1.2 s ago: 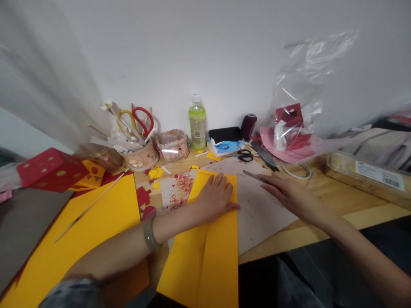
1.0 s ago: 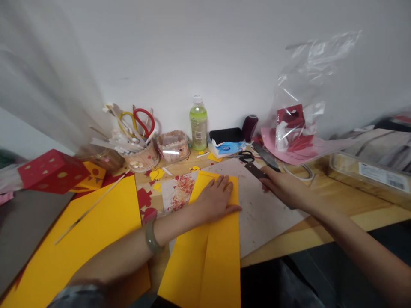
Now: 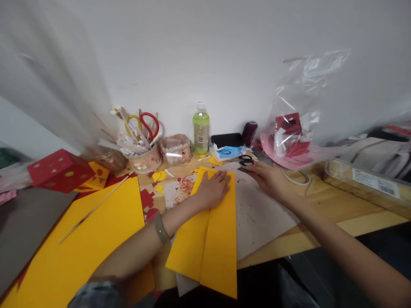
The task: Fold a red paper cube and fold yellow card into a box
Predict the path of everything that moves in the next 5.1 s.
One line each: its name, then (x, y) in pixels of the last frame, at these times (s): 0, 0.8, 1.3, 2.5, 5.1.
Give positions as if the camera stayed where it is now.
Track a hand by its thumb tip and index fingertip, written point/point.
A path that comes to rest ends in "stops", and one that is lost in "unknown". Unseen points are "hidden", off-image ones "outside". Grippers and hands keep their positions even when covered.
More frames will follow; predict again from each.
creased yellow card: (209, 224) (208, 220) (209, 219) (208, 210) (238, 210)
metal ruler: (263, 178) (257, 189) (262, 213) hidden (262, 172)
left hand: (229, 187)/(231, 177) (225, 182)/(227, 173) (223, 182)/(227, 173) (225, 178)/(224, 168) (194, 172)/(196, 154)
right hand: (248, 172)/(242, 169) (243, 188)/(235, 189) (243, 217)/(236, 215) unknown

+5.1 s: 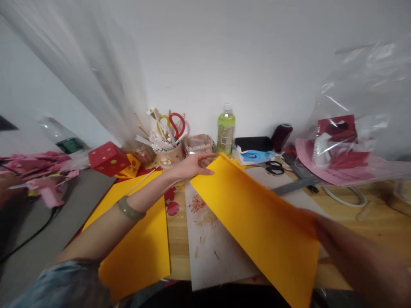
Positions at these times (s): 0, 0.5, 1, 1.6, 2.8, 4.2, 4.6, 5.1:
creased yellow card: (260, 221) (245, 204) (248, 199) (262, 219) (256, 206) (252, 202) stops
left hand: (215, 174)/(218, 156) (206, 184)/(204, 172) (209, 187)/(201, 198) (204, 214)/(197, 224) (199, 245)/(209, 237) (198, 242)/(207, 227) (199, 241)/(208, 230) (200, 241)/(209, 231)
right hand: (318, 230)/(299, 217) (279, 169)/(268, 169) (249, 222)/(241, 195) (253, 267)/(230, 253) (231, 239)/(214, 225) (229, 239)/(210, 224) (229, 241)/(210, 225) (225, 241)/(209, 225)

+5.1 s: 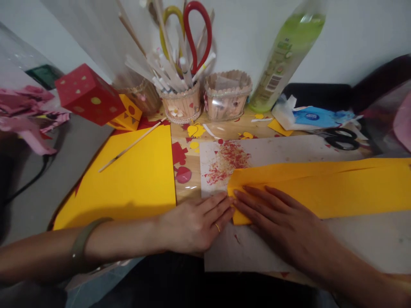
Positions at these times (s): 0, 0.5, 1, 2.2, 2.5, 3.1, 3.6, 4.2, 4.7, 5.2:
creased yellow card: (321, 189) (334, 193) (319, 197) (304, 200) (298, 198) (297, 195) (297, 194) (275, 183) (275, 183) (287, 169)
metal ruler: (371, 165) (371, 165) (371, 165) (371, 165) (371, 165) (371, 165) (371, 165) outside outside outside
left hand: (221, 224)/(233, 211) (263, 221)/(267, 211) (274, 217)/(274, 217) (277, 226)/(298, 217) (278, 227)/(294, 218) (272, 225)/(292, 217) (274, 221)/(296, 214) (252, 215)/(274, 207) (250, 212)/(277, 206) (277, 206)/(287, 190)
right hand: (253, 225)/(233, 204) (291, 238)/(271, 212) (324, 217)/(301, 198) (325, 238)/(305, 201) (320, 240)/(302, 201) (342, 241)/(334, 193) (378, 243)/outside (384, 165)/(352, 151) outside outside

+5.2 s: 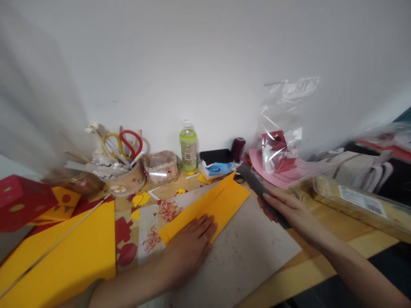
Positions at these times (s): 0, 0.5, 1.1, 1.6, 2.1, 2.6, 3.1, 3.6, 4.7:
creased yellow card: (211, 210) (209, 210) (208, 218) (207, 215) (204, 210) (202, 209) (204, 210) (206, 211) (210, 213)
metal ruler: (263, 195) (236, 225) (232, 223) (228, 228) (199, 262) (195, 262) stops
left hand: (211, 245)/(217, 227) (205, 244)/(213, 228) (162, 287)/(177, 264) (164, 259)/(178, 250) (158, 242)/(159, 232) (162, 238)/(159, 231) (161, 238)/(158, 235) (159, 237)/(160, 240) (156, 251)/(169, 246)
right hand: (262, 194)/(263, 208) (240, 225)/(223, 216) (232, 227)/(221, 211) (233, 233)/(222, 225) (199, 263)/(173, 259) (195, 263)/(169, 259) (195, 263)/(167, 262) (195, 262)/(168, 266) (196, 260)/(169, 260)

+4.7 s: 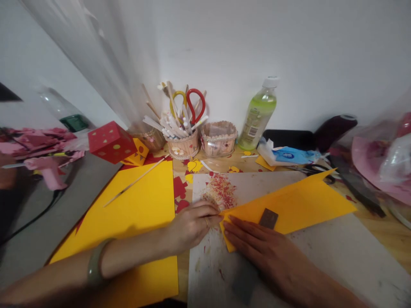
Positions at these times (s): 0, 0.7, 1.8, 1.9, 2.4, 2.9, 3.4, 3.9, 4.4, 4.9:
creased yellow card: (286, 208) (285, 210) (305, 246) (304, 243) (268, 213) (269, 208) (261, 205) (260, 203) (260, 203) (255, 205)
metal ruler: (257, 252) (270, 260) (265, 302) (275, 301) (322, 249) (319, 253) (314, 265) (272, 289) (301, 265) (341, 235)
left hand: (214, 221)/(227, 222) (220, 220)/(211, 221) (219, 220)/(210, 225) (218, 221)/(209, 223) (215, 232)/(214, 232) (242, 240)/(253, 229) (229, 239)/(245, 229) (231, 238)/(244, 227) (230, 242)/(245, 230) (230, 248)/(244, 229)
right hand: (253, 248)/(223, 234) (290, 273)/(254, 244) (239, 292)/(220, 273) (261, 301)/(232, 278) (303, 240)/(270, 222) (300, 244)/(272, 227) (296, 246)/(274, 225) (276, 278)/(237, 243) (304, 254)/(268, 230) (322, 222)/(301, 205)

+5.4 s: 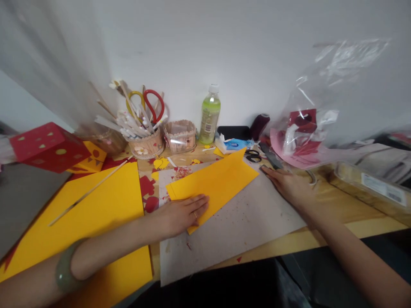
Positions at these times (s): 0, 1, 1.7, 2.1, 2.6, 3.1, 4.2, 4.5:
creased yellow card: (213, 186) (215, 185) (217, 185) (217, 186) (218, 183) (222, 193) (223, 210) (233, 194)
metal ruler: (283, 180) (285, 178) (239, 239) (290, 195) (297, 184) stops
left hand: (198, 222)/(209, 207) (196, 219)/(207, 207) (196, 215)/(202, 205) (195, 213)/(204, 201) (187, 179)/(200, 168) (182, 171)/(193, 163) (185, 202)/(195, 195) (185, 170)/(169, 135)
right hand: (270, 176)/(264, 169) (273, 175)/(273, 160) (222, 238)/(207, 229) (276, 207)/(262, 196) (219, 200)/(211, 175) (252, 226)/(229, 218) (247, 207)/(247, 180) (270, 176)/(261, 177)

